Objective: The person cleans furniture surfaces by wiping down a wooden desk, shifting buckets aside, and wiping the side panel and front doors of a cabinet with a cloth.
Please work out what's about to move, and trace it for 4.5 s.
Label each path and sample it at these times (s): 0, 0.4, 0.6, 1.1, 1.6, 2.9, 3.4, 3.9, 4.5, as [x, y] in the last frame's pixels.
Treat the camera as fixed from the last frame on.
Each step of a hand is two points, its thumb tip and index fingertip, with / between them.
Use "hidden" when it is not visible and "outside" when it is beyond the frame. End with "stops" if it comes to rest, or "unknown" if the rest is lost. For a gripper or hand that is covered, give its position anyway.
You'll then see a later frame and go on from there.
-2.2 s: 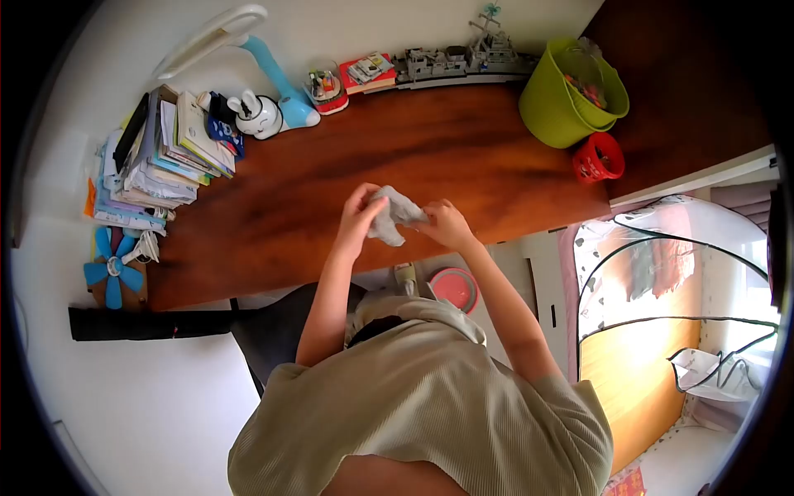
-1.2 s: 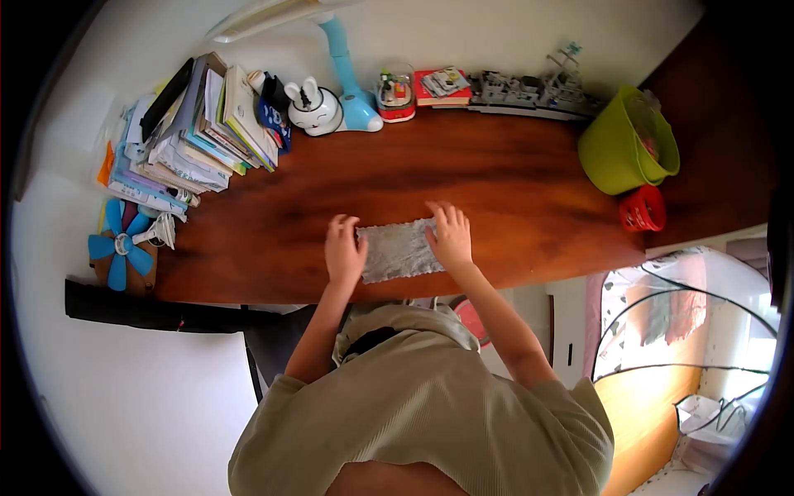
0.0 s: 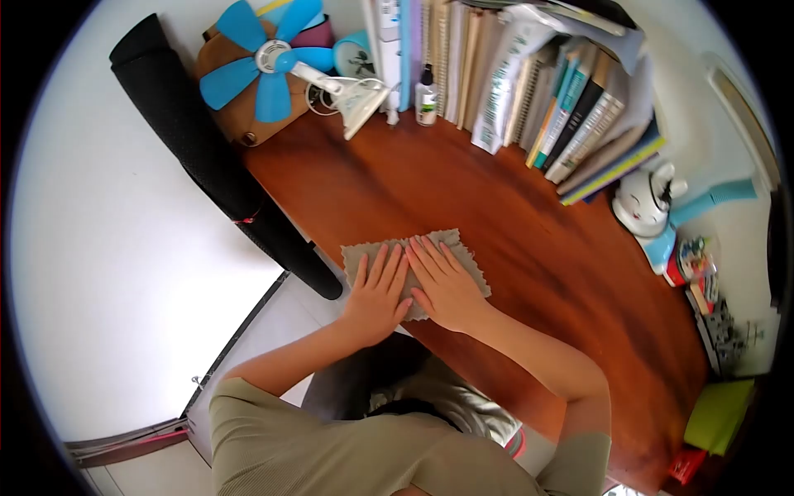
gray cleaning cloth: [412, 273] [323, 195] [301, 167] [301, 169] [319, 156] [353, 220] [317, 204] [328, 228] [362, 184]
left hand: [407, 302]/[402, 257] [316, 215]/[310, 182] [298, 181]/[291, 154] [300, 181]/[291, 155] [314, 167]/[309, 140] [346, 238]/[345, 204] [301, 208]/[286, 180] [318, 233]/[308, 206] [355, 190]/[346, 161]
right hand: [416, 290]/[413, 250] [321, 207]/[315, 177] [301, 174]/[296, 149] [302, 173]/[299, 149] [322, 160]/[317, 135] [350, 228]/[348, 194] [311, 212]/[307, 185] [327, 241]/[320, 210] [362, 191]/[355, 164]

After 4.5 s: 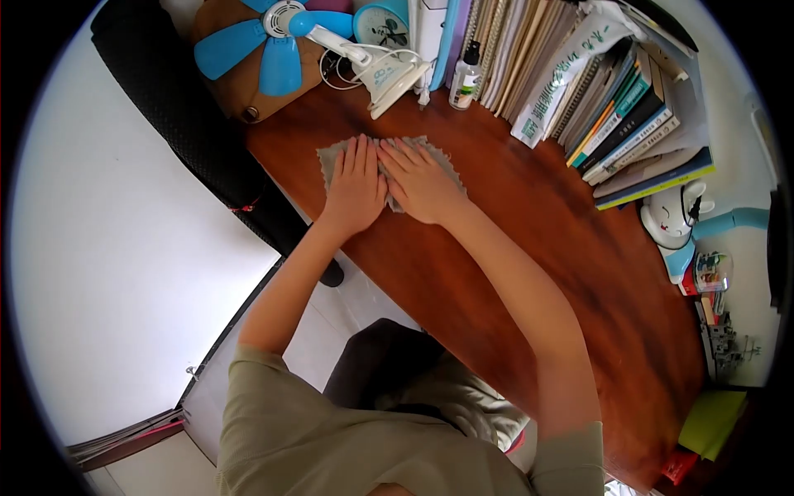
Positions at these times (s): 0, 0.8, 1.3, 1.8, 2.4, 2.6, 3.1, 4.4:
gray cleaning cloth: [388, 172] [428, 175] [470, 233] [468, 156] [492, 264] [472, 231] [473, 291] [509, 286]
left hand: [379, 179]/[369, 145] [418, 197]/[422, 157] [460, 256]/[466, 212] [461, 175]/[459, 139] [475, 292]/[486, 248] [459, 254]/[465, 210] [463, 322]/[469, 275] [495, 312]/[501, 267]
right hand: [389, 181]/[382, 149] [426, 179]/[429, 144] [473, 246]/[478, 205] [466, 160]/[467, 128] [489, 278]/[496, 238] [468, 239]/[473, 200] [472, 303]/[476, 260] [503, 298]/[511, 259]

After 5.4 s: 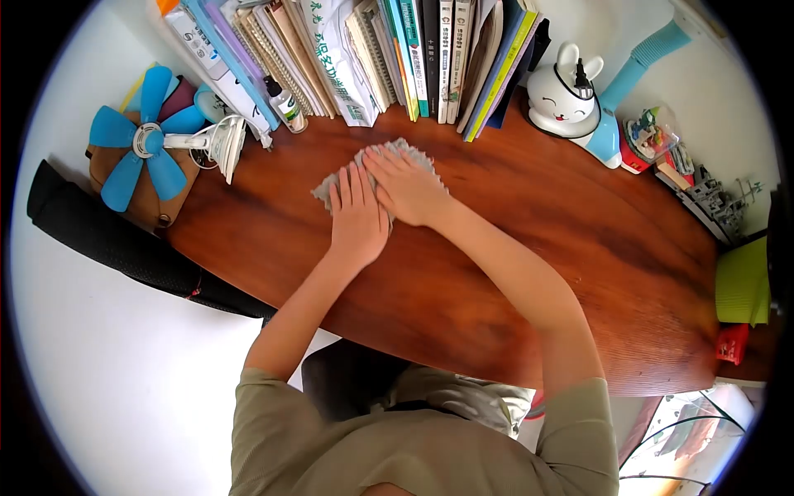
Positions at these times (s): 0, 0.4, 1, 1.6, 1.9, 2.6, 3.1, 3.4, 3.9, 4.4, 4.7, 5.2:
gray cleaning cloth: [377, 182] [419, 188] [392, 163] [471, 245] [483, 244] [515, 216] [533, 164] [567, 179] [557, 231] [555, 217] [565, 268] [449, 225]
left hand: [378, 205]/[362, 170] [419, 211]/[406, 173] [397, 186]/[382, 152] [468, 273]/[467, 228] [479, 272]/[477, 227] [509, 241]/[510, 200] [535, 186]/[530, 151] [563, 188]/[563, 156] [547, 243]/[556, 207] [547, 227]/[552, 193] [556, 282]/[565, 245] [442, 241]/[435, 204]
right hand: [379, 189]/[370, 157] [423, 195]/[419, 160] [396, 169]/[386, 140] [477, 255]/[478, 214] [487, 254]/[488, 215] [518, 228]/[520, 189] [539, 172]/[535, 142] [570, 189]/[577, 161] [556, 241]/[566, 206] [557, 226]/[565, 195] [564, 279]/[576, 245] [451, 232]/[445, 194]

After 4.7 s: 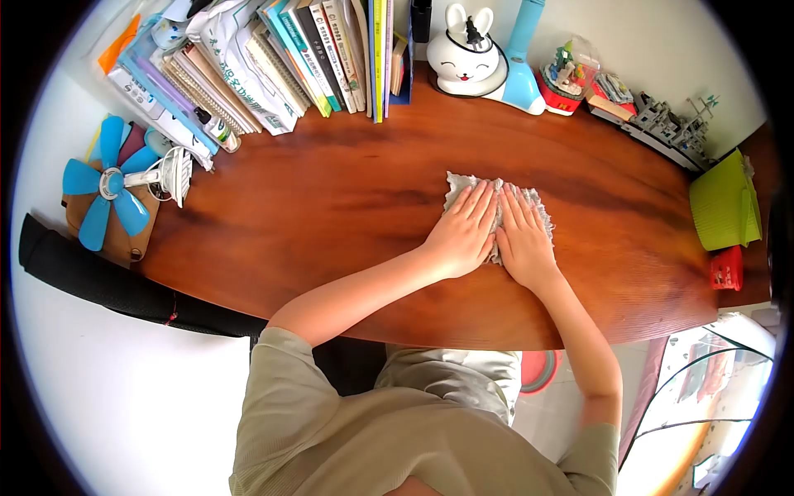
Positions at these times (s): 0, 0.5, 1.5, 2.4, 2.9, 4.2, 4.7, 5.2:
gray cleaning cloth: [498, 218] [367, 201] [398, 240] [525, 293] [531, 230] [570, 214] [578, 153] [592, 219]
left hand: [491, 234]/[491, 194] [364, 218]/[350, 185] [397, 271]/[380, 232] [523, 327]/[517, 284] [528, 257]/[525, 215] [557, 232]/[569, 195] [570, 163]/[574, 135] [578, 238]/[585, 203]
right hand: [500, 230]/[505, 193] [370, 207]/[358, 174] [401, 248]/[382, 213] [528, 302]/[523, 263] unknown

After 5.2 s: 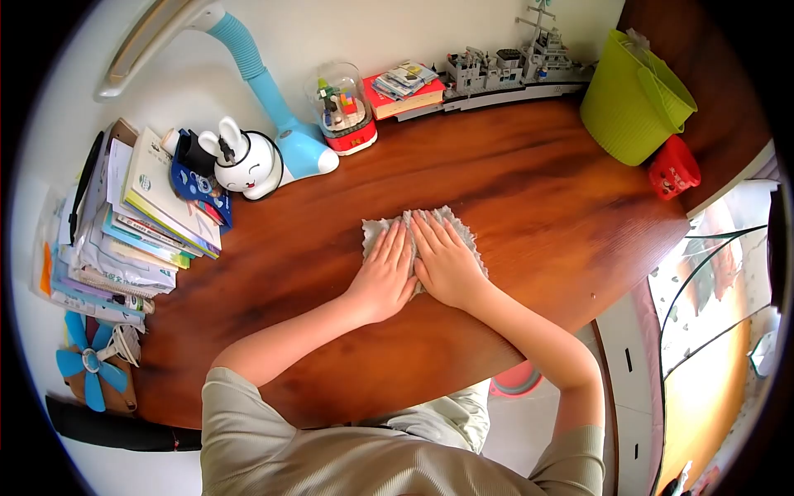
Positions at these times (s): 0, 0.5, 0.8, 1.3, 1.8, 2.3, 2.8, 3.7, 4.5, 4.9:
gray cleaning cloth: [419, 249] [423, 169] [432, 159] [381, 245] [370, 347] [346, 311] [392, 371] [419, 334] [453, 311] [453, 265]
left hand: [412, 277]/[405, 235] [422, 189]/[413, 155] [429, 172]/[421, 141] [375, 261]/[368, 221] [367, 373]/[355, 331] [336, 332]/[328, 294] [391, 400]/[381, 360] [412, 365]/[406, 320] [450, 344]/[442, 299] [446, 292]/[442, 246]
right hand: [417, 258]/[416, 220] [425, 176]/[421, 146] [434, 161]/[435, 135] [379, 250]/[383, 216] [370, 362]/[364, 323] [341, 320]/[341, 283] [395, 388]/[394, 348] [419, 351]/[417, 309] [458, 327]/[452, 284] [454, 277]/[454, 235]

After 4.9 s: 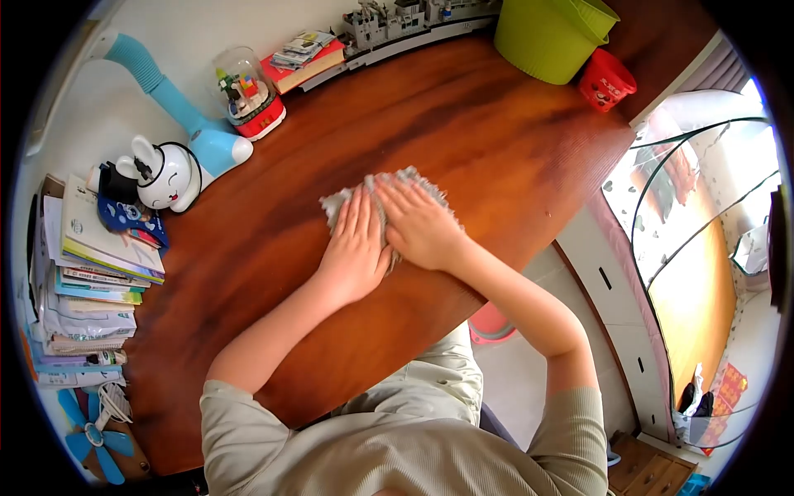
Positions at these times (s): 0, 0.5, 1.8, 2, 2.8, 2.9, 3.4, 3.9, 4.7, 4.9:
gray cleaning cloth: [387, 216] [431, 176] [369, 139] [363, 152] [394, 89] [399, 97] [407, 132] [415, 129] [475, 220] [494, 181]
left hand: [388, 247]/[370, 199] [429, 196]/[422, 156] [368, 159]/[355, 127] [369, 181]/[350, 145] [394, 101]/[382, 76] [399, 111]/[387, 84] [405, 153]/[398, 118] [410, 142]/[401, 111] [468, 249]/[468, 201] [488, 203]/[489, 162]
right hand: [391, 228]/[380, 185] [437, 180]/[436, 146] [371, 147]/[366, 114] [369, 160]/[356, 128] [399, 89]/[397, 68] [402, 98]/[400, 76] [411, 137]/[408, 107] [416, 130]/[416, 102] [478, 230]/[481, 190] [495, 189]/[500, 155]

